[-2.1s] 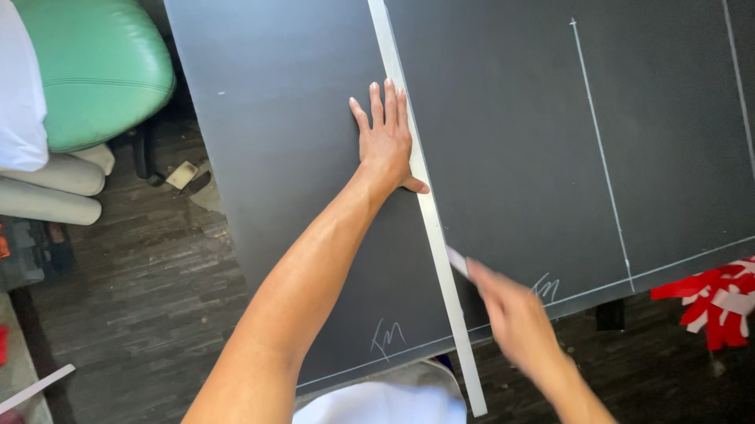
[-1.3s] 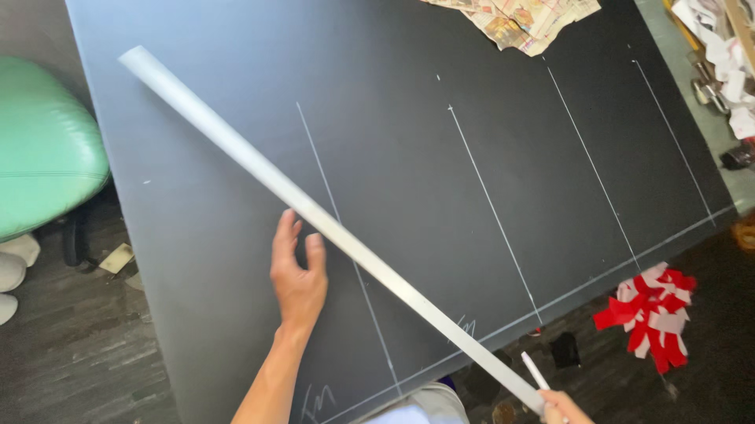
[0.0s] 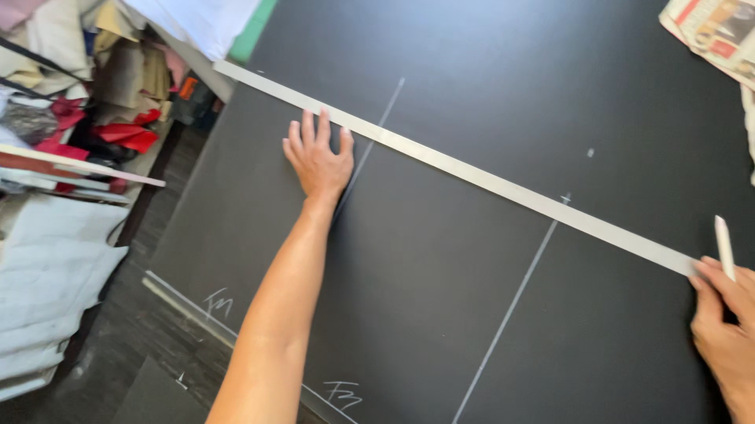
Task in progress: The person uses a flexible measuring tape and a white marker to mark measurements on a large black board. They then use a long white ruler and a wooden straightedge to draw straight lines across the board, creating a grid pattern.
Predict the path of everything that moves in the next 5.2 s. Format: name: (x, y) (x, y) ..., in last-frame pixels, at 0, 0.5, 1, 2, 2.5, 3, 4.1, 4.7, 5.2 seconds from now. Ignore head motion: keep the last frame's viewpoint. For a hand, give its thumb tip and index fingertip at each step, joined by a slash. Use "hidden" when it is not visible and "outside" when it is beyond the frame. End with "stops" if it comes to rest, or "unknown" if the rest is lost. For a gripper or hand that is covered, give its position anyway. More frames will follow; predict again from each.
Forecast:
long white metal ruler: (454, 167) (434, 161) (443, 163) (435, 160) (429, 153) (433, 156) (440, 156) (407, 112) (466, 142)
white marker pencil: (725, 249) (695, 261) (702, 248) (702, 261) (704, 257) (413, 126) (271, 78) (638, 199) outside
left hand: (347, 131)/(323, 109) (359, 136)/(326, 106) (351, 134)/(317, 105) (366, 133)/(323, 102) (395, 143)/(322, 101) (401, 145)/(326, 105) (359, 137)/(290, 101) (373, 104)/(328, 59) unknown
right hand: (699, 285)/(700, 278) (676, 287)/(673, 276) (687, 283)/(677, 271) (683, 289)/(677, 276) (683, 284)/(684, 270) (433, 133)/(426, 123) (288, 77)/(277, 70) (666, 222)/(645, 200) outside

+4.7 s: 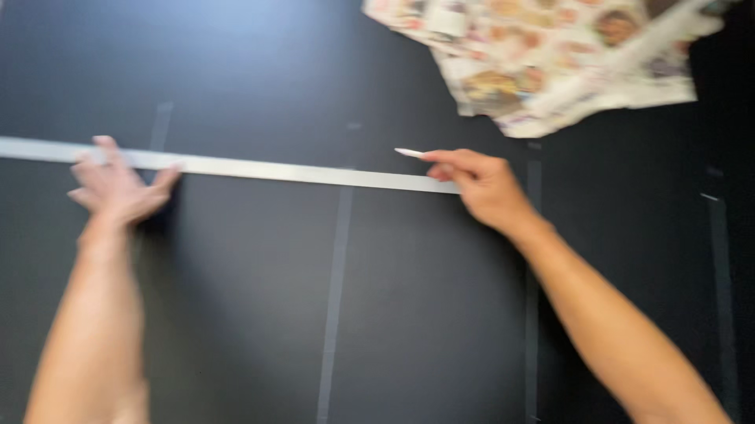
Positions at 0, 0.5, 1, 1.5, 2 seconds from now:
long white metal ruler: (206, 165) (256, 166) (423, 188) (450, 179) (456, 171)
white marker pencil: (418, 154) (518, 123) (742, 149) (747, 146) (733, 152)
right hand: (441, 162)/(422, 153) (517, 180)/(518, 144) (708, 187)/(726, 160) (724, 180)/(733, 160) (713, 185)/(721, 168)

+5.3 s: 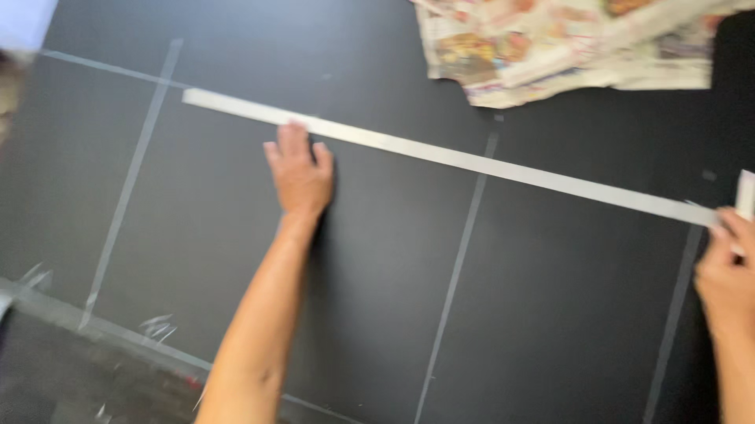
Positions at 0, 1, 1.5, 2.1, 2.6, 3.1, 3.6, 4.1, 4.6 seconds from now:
long white metal ruler: (454, 159) (424, 149) (455, 167) (450, 170) (434, 165) (444, 169) (430, 159) (450, 157) (452, 153)
white marker pencil: hidden outside (665, 180) (552, 170) (449, 149) (282, 110) (602, 176) outside outside
left hand: (318, 146)/(296, 123) (379, 147)/(295, 126) (389, 154)/(299, 132) (397, 160)/(306, 134) (397, 159)/(306, 135) (391, 159)/(312, 131) (391, 153)/(303, 131) (391, 150)/(303, 133) (398, 148)/(309, 126)

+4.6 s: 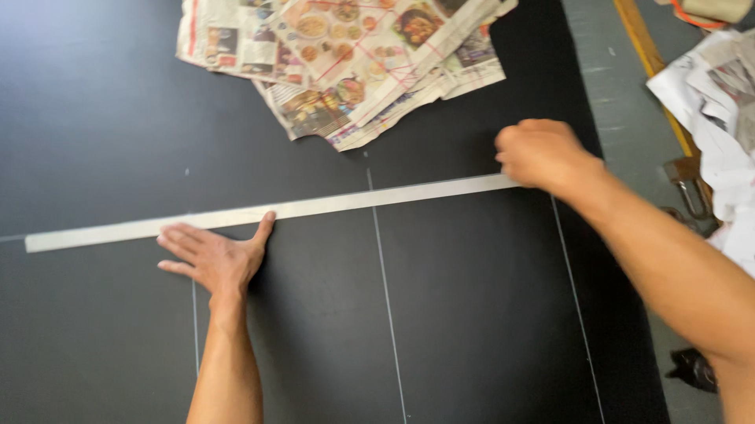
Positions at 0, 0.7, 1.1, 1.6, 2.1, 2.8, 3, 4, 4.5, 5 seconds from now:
long white metal ruler: (324, 204) (297, 207) (251, 216) (218, 212) (298, 202) (529, 202) (621, 116) (676, 283) stops
white marker pencil: (534, 162) (507, 167) (223, 195) (54, 205) (452, 163) (591, 247) (669, 235) outside outside (580, 354)
brown cardboard straightedge strip: hidden hidden hidden hidden hidden outside outside outside outside (512, 302)
left hand: (273, 216)/(171, 226) (280, 211)/(178, 221) (305, 209)/(216, 212) (305, 210)/(239, 204) (289, 202)/(205, 206) (413, 360)/(387, 339) (414, 362)/(391, 341) outside outside (448, 295)/(419, 269)
right hand: (507, 159)/(517, 162) (492, 157)/(501, 154) (205, 186)/(219, 182) (40, 193)/(52, 193) (449, 194)/(448, 171) (581, 265)/(582, 259) (647, 253)/(651, 245) outside outside (555, 405)/(569, 365)

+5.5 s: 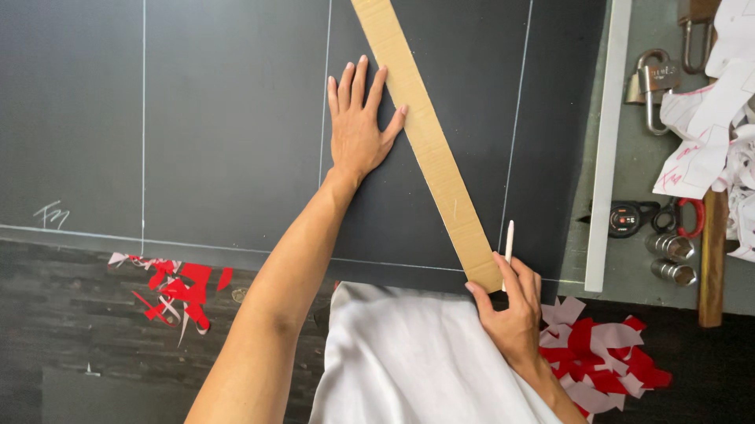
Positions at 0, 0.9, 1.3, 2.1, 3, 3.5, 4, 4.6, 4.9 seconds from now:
white marker pencil: (508, 247) (497, 251) (500, 255) (471, 254) (497, 262) (500, 275) stops
brown cardboard straightedge strip: (419, 118) (394, 124) (400, 125) (386, 126) (415, 139) (414, 135) (393, 125) (394, 123) (397, 120)
left hand: (404, 110)/(380, 68) (380, 108)/(356, 78) (387, 110)/(356, 71) (381, 112)/(361, 79) (401, 120)/(367, 72) (405, 168)/(364, 74) stops
right hand: (471, 286)/(496, 255) (464, 295)/(488, 260) (483, 293)/(490, 269) (449, 310)/(471, 265) (465, 305)/(495, 274) (471, 305)/(496, 280) (464, 312)/(488, 282) stops

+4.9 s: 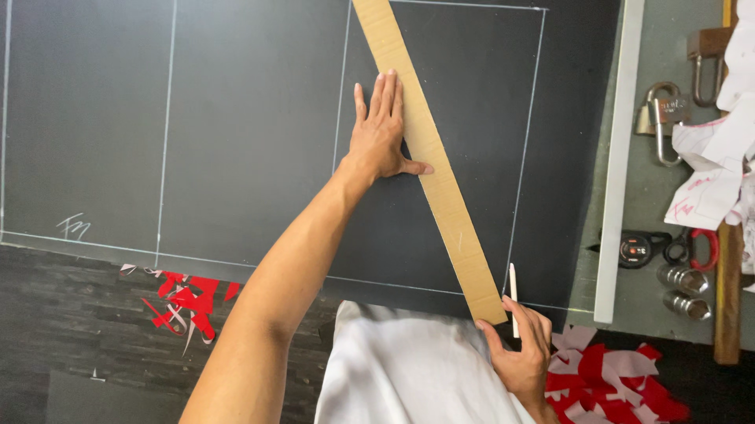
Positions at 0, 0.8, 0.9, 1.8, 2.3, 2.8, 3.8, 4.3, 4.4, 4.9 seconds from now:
white marker pencil: (514, 294) (463, 181) (455, 161) (492, 252) (534, 269) (523, 258) (537, 307) (466, 261) (457, 244) (468, 300)
brown cardboard straightedge strip: (422, 132) (422, 138) (425, 141) (418, 134) (424, 117) (420, 114) (425, 112) (419, 114) (422, 118) (425, 128)
left hand: (427, 184)/(393, 82) (421, 181)/(393, 84) (421, 182)/(394, 89) (425, 182)/(402, 97) (431, 160)/(404, 94) (444, 197)/(436, 145) (470, 235)/(436, 153) (469, 232)/(433, 165) (469, 231)/(433, 165) (452, 200)/(435, 148)
right hand: (481, 327)/(507, 300) (474, 195)/(469, 176) (466, 171)/(460, 153) (517, 276)/(504, 252) (539, 309)/(540, 282) (529, 282)/(535, 259) (546, 337)/(546, 307) (469, 287)/(473, 262) (456, 265)/(459, 242) (471, 324)/(479, 300)

